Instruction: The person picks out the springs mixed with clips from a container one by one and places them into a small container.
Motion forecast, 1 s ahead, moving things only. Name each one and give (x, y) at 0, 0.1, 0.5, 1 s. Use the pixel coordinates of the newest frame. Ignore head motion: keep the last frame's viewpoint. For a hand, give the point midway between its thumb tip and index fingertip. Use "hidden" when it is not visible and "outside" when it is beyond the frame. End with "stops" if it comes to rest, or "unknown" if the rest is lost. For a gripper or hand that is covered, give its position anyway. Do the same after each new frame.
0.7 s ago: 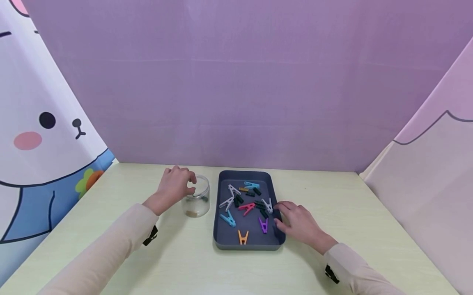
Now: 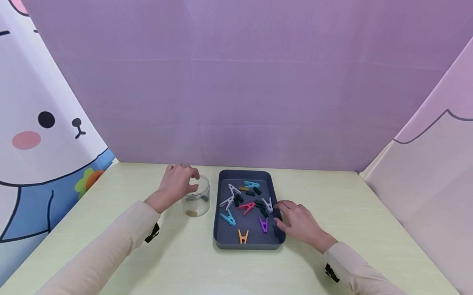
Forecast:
left hand: (196, 182) (198, 181) (213, 182) unknown

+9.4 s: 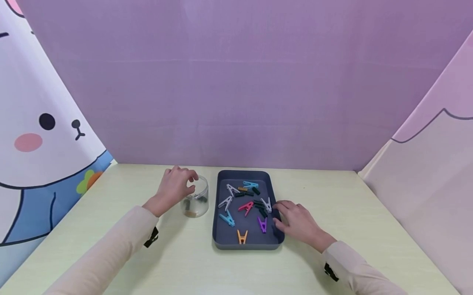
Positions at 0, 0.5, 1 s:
left hand: (194, 183) (203, 178) unknown

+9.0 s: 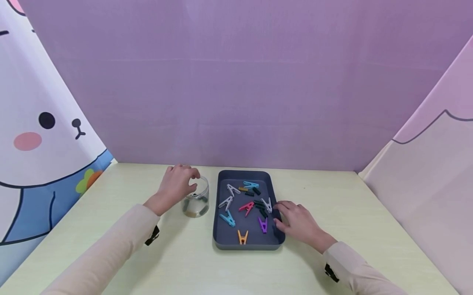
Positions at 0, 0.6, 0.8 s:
left hand: (195, 182) (214, 180) (221, 182)

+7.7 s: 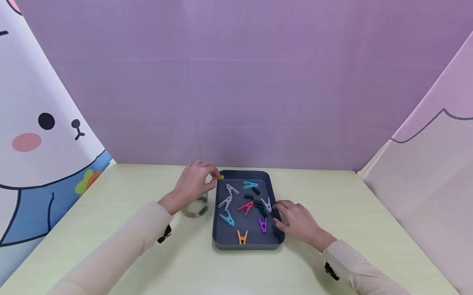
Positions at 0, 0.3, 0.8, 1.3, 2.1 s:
yellow spring: hidden (208, 177) (197, 184) (194, 187) hidden

